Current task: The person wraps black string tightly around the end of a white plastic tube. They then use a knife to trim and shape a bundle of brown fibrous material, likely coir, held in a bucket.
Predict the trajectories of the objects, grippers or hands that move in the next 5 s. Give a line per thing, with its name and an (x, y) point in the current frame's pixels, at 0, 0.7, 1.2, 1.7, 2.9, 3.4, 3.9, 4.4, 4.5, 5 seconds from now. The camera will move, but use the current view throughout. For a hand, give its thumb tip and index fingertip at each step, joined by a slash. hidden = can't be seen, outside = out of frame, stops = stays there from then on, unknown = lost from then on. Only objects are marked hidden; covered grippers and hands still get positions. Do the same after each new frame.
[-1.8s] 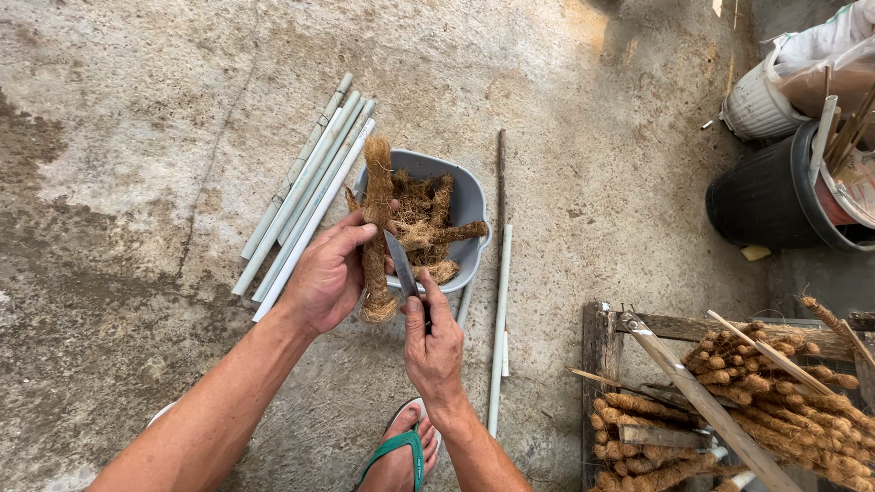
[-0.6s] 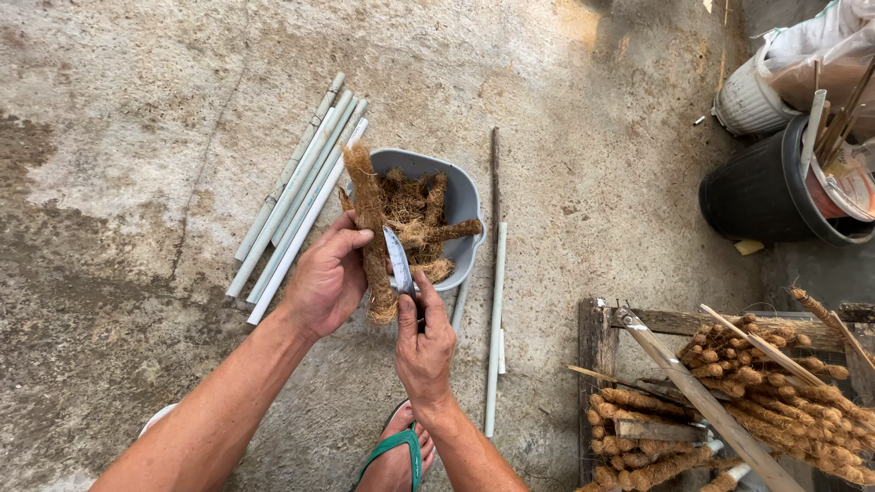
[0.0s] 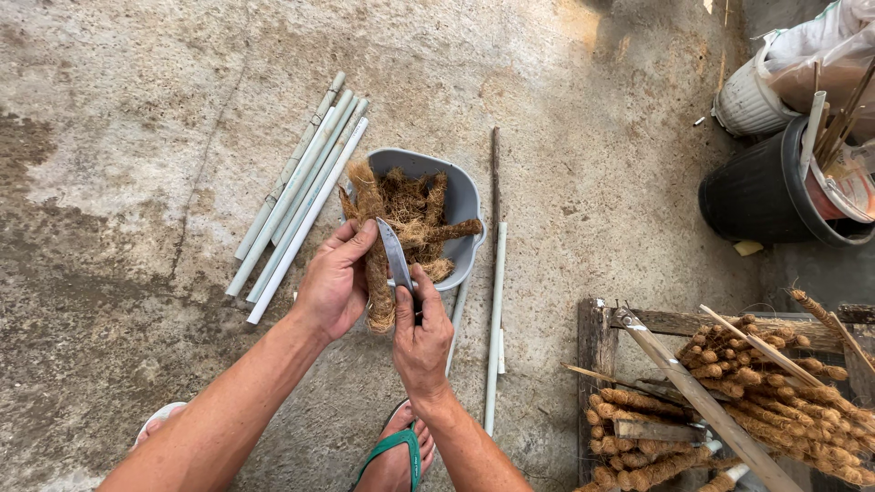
brown coir fiber roll: (373, 246) (381, 257) (334, 225) (364, 246) (378, 258) (366, 273) (343, 257) (352, 273) stops
black-handled knife: (402, 275) (404, 243) (506, 249) (457, 260) (434, 256) (464, 247) (466, 290) (448, 275) (435, 267) (420, 262)
left hand: (365, 224)/(375, 223) (384, 238)/(395, 240) (335, 207)/(346, 209) (361, 224)/(374, 225) (395, 269)/(386, 236) (399, 285)/(389, 253) (342, 232)/(370, 219) (353, 241)/(401, 231) (354, 242)/(405, 235) (356, 239)/(403, 253)
right hand: (400, 291)/(416, 267) (404, 255)/(427, 226) (495, 260)/(507, 243) (413, 270)/(419, 246) (403, 266)/(403, 263) (430, 253)/(427, 253) (434, 308)/(434, 315) (405, 288)/(404, 269) (395, 284)/(395, 262) (388, 271)/(390, 249)

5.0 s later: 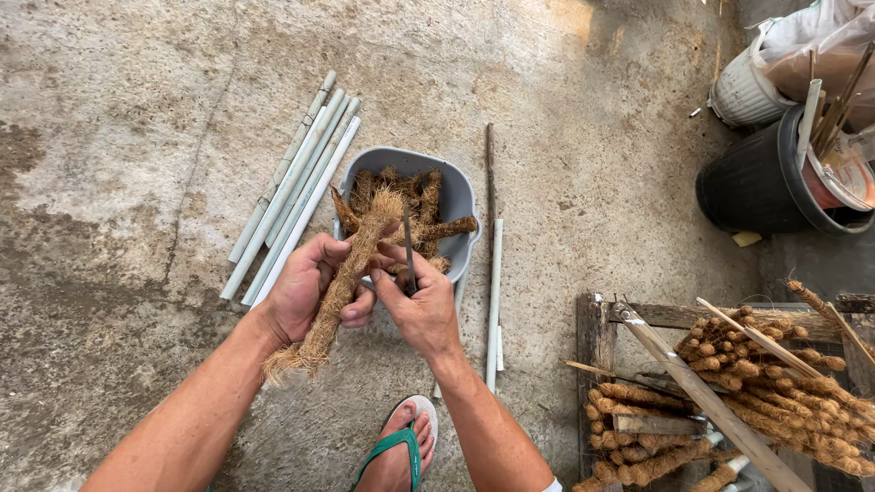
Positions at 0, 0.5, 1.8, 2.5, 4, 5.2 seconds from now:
brown coir fiber roll: (344, 282) (339, 284) (332, 278) (348, 262) (355, 265) (366, 246)
black-handled knife: (410, 264) (413, 255) (452, 265) (472, 265) (507, 269) (527, 267)
left hand: (344, 243)/(392, 255) (339, 237)/(387, 243) (348, 243)/(381, 231) (344, 241)/(363, 232) (362, 249)/(368, 241) (370, 230)/(373, 221)
right hand: (378, 274)/(379, 251) (377, 269)/(370, 269) (418, 263)/(404, 257) (438, 257)/(427, 252) (477, 261)/(467, 258) (503, 256)/(491, 255)

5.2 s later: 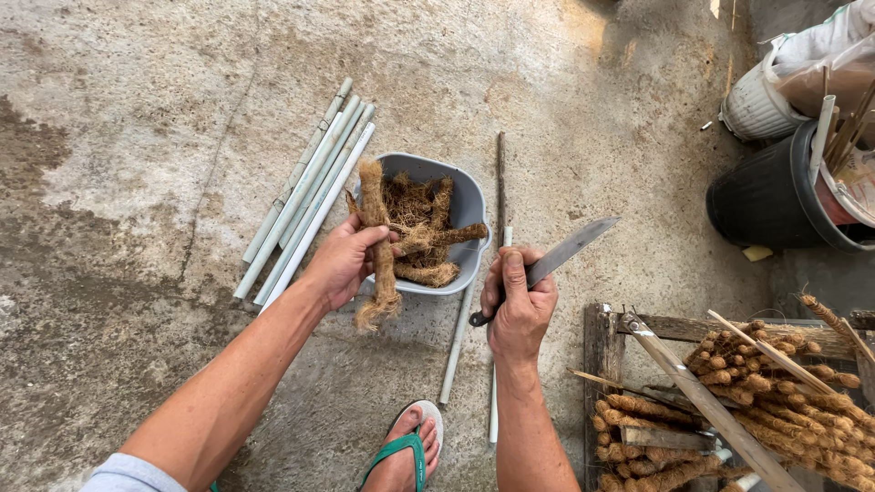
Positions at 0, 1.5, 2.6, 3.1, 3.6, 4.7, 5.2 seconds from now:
brown coir fiber roll: (380, 245) (408, 231) (403, 246) (386, 226) (398, 236) (400, 222) (399, 218)
black-handled knife: (539, 269) (431, 292) (438, 285) (422, 289) (443, 256) (431, 276) (427, 277)
left hand: (384, 229)/(387, 220) (393, 228)/(406, 215) (392, 234)/(396, 228) (376, 222)/(383, 216) (384, 228)/(401, 224) (387, 228)/(394, 215) (385, 228)/(388, 215)
right hand: (516, 258)/(503, 256) (428, 309)/(440, 277) (428, 302)/(444, 271) (419, 306)/(428, 276) (415, 253)/(413, 237) (432, 291)/(448, 252) (425, 294)/(438, 262)

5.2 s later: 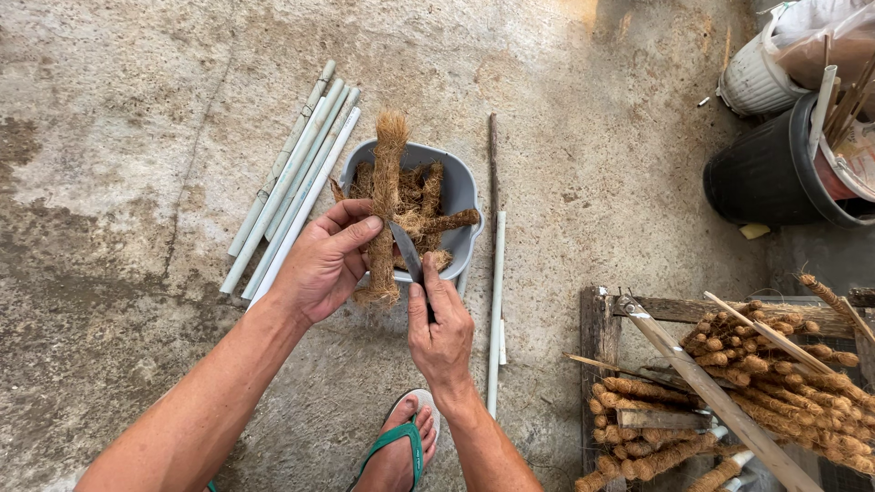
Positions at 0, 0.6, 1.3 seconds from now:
brown coir fiber roll: (384, 210) (379, 223) (378, 235)

